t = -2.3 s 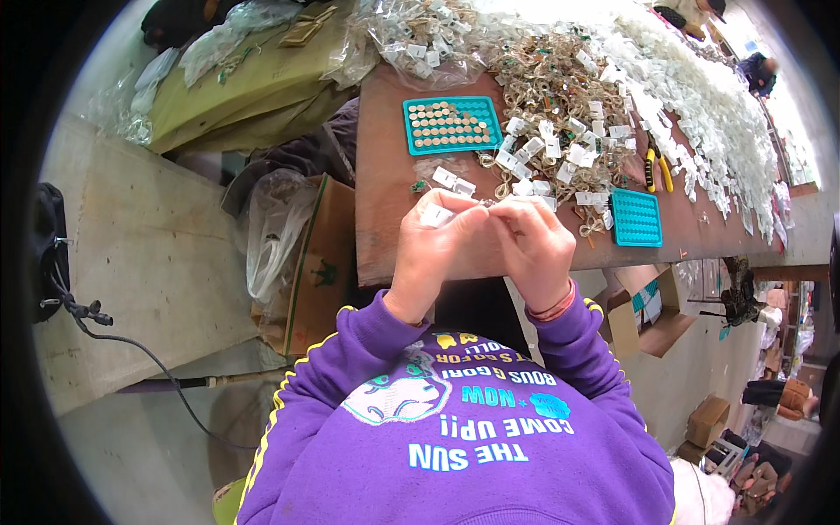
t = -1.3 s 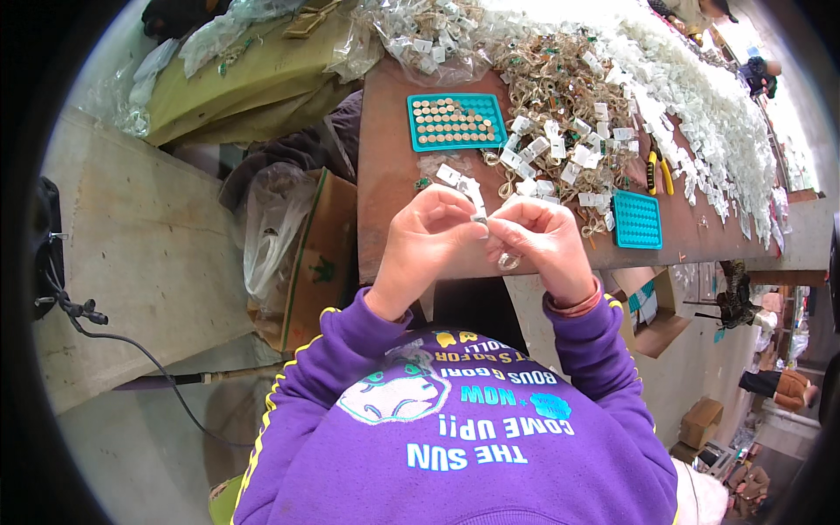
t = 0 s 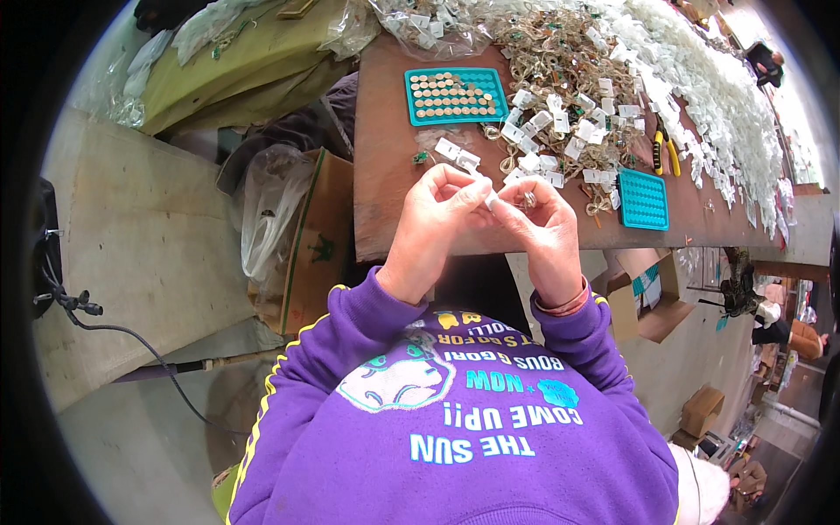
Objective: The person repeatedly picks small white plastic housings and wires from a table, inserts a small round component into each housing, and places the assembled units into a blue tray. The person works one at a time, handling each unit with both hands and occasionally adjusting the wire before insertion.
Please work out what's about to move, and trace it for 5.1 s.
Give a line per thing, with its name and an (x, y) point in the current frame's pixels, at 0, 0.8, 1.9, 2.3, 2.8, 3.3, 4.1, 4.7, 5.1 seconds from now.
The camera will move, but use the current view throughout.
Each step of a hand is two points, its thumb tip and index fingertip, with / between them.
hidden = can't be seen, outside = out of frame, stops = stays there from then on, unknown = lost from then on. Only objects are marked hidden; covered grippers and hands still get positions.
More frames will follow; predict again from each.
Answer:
small white hinged plastic housing: (487, 196) (467, 105) (424, 92) (466, 114) (475, 116) (442, 101) (444, 97) (453, 98) (460, 98)
coiled LED wire with green circuit board: (526, 201) hidden (444, 185) (480, 180) (500, 175) (472, 146) (448, 158) (444, 158) (450, 162)
silver button battery: hidden hidden hidden hidden hidden hidden hidden (489, 90) (459, 105)
left hand: (480, 181)/(478, 183) (448, 110)/(457, 110) (418, 99)/(413, 92) (460, 122)/(455, 119) (476, 125)/(463, 121) (425, 104)/(437, 103) (426, 104)/(438, 95) (436, 105)/(447, 98) (451, 110)/(454, 105)
right hand: (494, 205)/(498, 199) (471, 128)/(489, 134) (440, 136)/(454, 134) (484, 157)/(482, 151) (499, 141)/(501, 145) (520, 106)/(521, 95) (512, 94)/(507, 93) (499, 94)/(497, 89) (473, 120)/(472, 106)

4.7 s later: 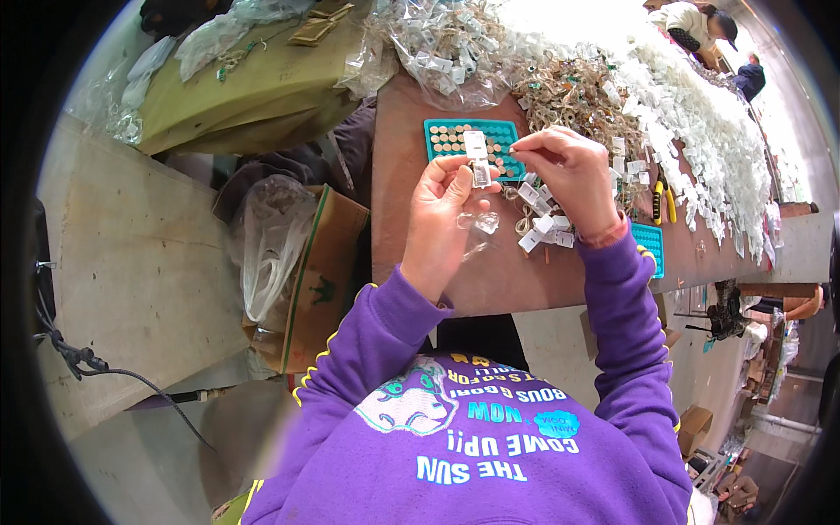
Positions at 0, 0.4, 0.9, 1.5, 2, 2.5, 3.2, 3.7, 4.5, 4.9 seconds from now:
small white hinged plastic housing: (478, 159) (487, 162) (494, 170) (436, 149) (455, 151) (487, 167) (498, 178) (492, 182) (468, 163) (474, 162)
coiled LED wire with green circuit board: (466, 220) (473, 226) (474, 232) (436, 201) (451, 215) (469, 226) (474, 227) (475, 207) (459, 191) (461, 188)
silver button battery: (512, 151) (487, 171) (493, 177) (439, 158) hidden hidden hidden hidden hidden hidden
silver button battery: hidden hidden hidden hidden (506, 169) (485, 174) (496, 185) hidden hidden hidden
left hand: (461, 166)/(471, 158) (476, 173)/(479, 166) (478, 173)/(484, 169) (418, 159)/(426, 149) (437, 157)/(443, 149) (473, 170)/(478, 168) (477, 175)/(489, 162) (471, 173)/(484, 167) (451, 165)/(454, 153) (454, 166)/(456, 154)
right hand: (522, 156)/(521, 151) (499, 186)/(500, 173) (505, 178)/(500, 165) (537, 164)/(533, 146) (512, 169)/(514, 165) (494, 180)/(497, 172) (501, 174)/(504, 150) (493, 195)/(493, 166) (515, 215)/(515, 195) (505, 253)/(505, 249)

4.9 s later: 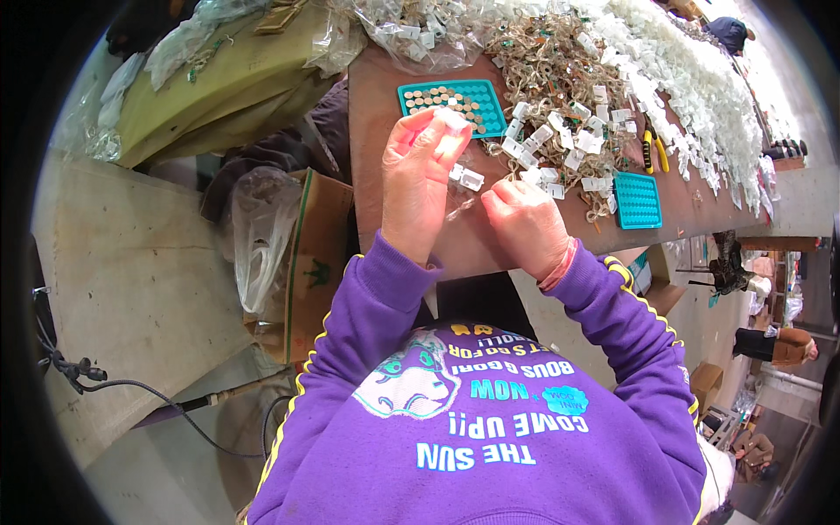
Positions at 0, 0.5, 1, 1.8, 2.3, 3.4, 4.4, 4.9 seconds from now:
small white hinged plastic housing: (450, 119) (464, 125) (486, 143) (488, 154) (492, 155) hidden hidden hidden
small white hinged plastic housing: (466, 177) (466, 177) (466, 177) (466, 177) (466, 177) (466, 177) (440, 149) (402, 191)
left hand: (430, 125)/(431, 113) (447, 127)/(448, 116) (463, 137)/(478, 123) (474, 142)/(487, 132) (477, 143)/(492, 135) (490, 26)/outside (435, 147)/(438, 134) (429, 181)/(429, 166)
right hand: (495, 212)/(494, 207) (512, 172)/(502, 162) (510, 128)/(505, 120) (498, 155)/(500, 148) (510, 157)/(511, 150) (569, 200)/(572, 197) (455, 178)/(457, 143) (472, 184)/(470, 146)

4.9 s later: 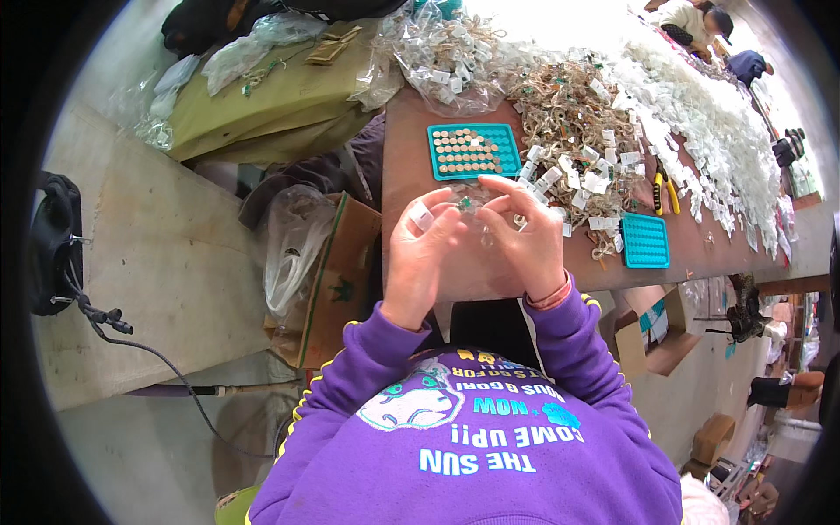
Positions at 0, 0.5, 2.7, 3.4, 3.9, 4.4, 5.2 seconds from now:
small white hinged plastic housing: (421, 215) (445, 209) (453, 194) (450, 196) (467, 203) (493, 196) (519, 236)
coiled LED wire with green circuit board: (483, 231) (519, 256) (490, 234) (481, 228) (518, 231) (518, 243) (496, 296)
left hand: (446, 211)/(449, 199) (485, 210)/(489, 204) (475, 185)/(480, 199) (475, 189)/(479, 204) (473, 204)/(483, 176) (493, 209)/(482, 191) (512, 257)/(502, 237)
right hand: (484, 216)/(484, 182) (510, 230)/(502, 232) (494, 202)/(486, 202) (493, 197)/(484, 197) (529, 197)/(515, 195) (523, 202)/(513, 201) (515, 254)/(514, 247)

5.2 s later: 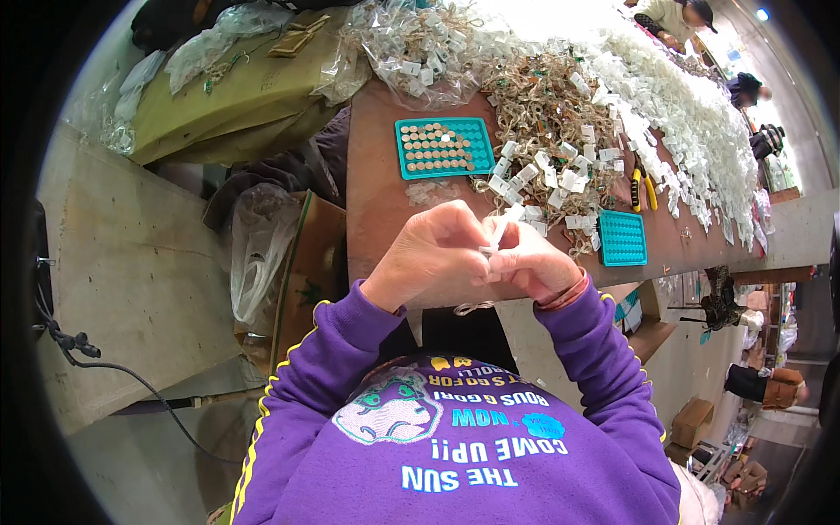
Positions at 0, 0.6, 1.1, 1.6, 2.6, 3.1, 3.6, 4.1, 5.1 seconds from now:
small white hinged plastic housing: (493, 239) (466, 207) (459, 199) (455, 181) (440, 164) (450, 166) (456, 172) (457, 174) (443, 167)
coiled LED wire with green circuit board: (471, 306) (470, 289) (469, 277) (470, 250) (447, 231) (451, 228) (454, 232) (453, 238) (451, 227)
silver button battery: hidden hidden hidden hidden (466, 142) (449, 174) (452, 179) (450, 182) (445, 180)
left hand: (487, 264)/(476, 241) (466, 228)/(457, 216) (448, 205)/(448, 207) (440, 184)/(444, 186) (424, 173)/(430, 167) (437, 180)/(441, 171) (442, 181)/(446, 176) (438, 183)/(447, 179) (426, 175)/(433, 170)
right hand: (490, 260)/(489, 252) (478, 243)/(478, 238) (470, 241)/(468, 240) (468, 224)/(466, 220) (473, 141)/(472, 137) (464, 184)/(462, 175) (472, 188)/(458, 175) (470, 190)/(457, 175) (464, 161)/(463, 153)

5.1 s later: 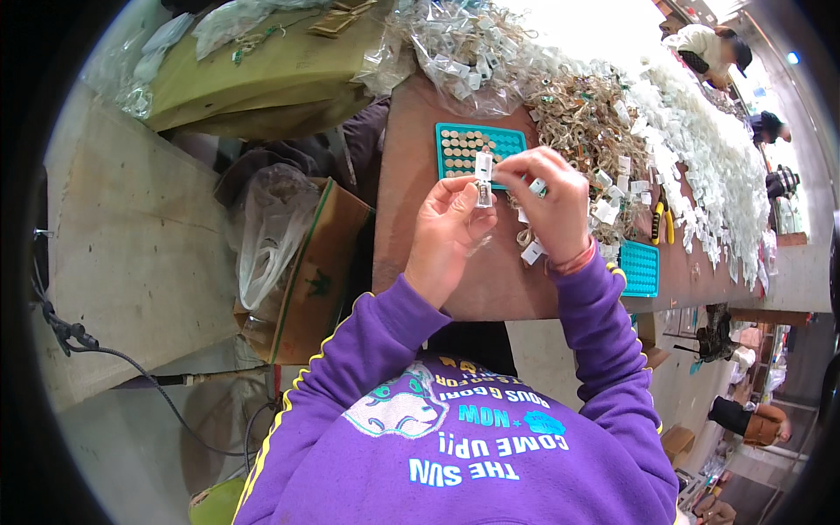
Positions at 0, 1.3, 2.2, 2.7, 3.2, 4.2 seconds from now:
small white hinged plastic housing: (483, 180) (485, 197) (494, 204) (475, 189) (481, 192) (505, 217)
coiled LED wire with green circuit board: (483, 241) (471, 259) (480, 245) (477, 238) (476, 240) (479, 254)
left hand: (465, 186)/(472, 181) (471, 195)/(493, 190) (475, 193)/(485, 183) (457, 188)/(464, 178) (466, 192)/(470, 177) (492, 207)/(504, 199)
right hand: (504, 177)/(506, 168) (493, 220)/(491, 194) (502, 217)/(504, 191) (496, 255)/(498, 251) (504, 243)/(508, 240) (517, 216)/(520, 211)

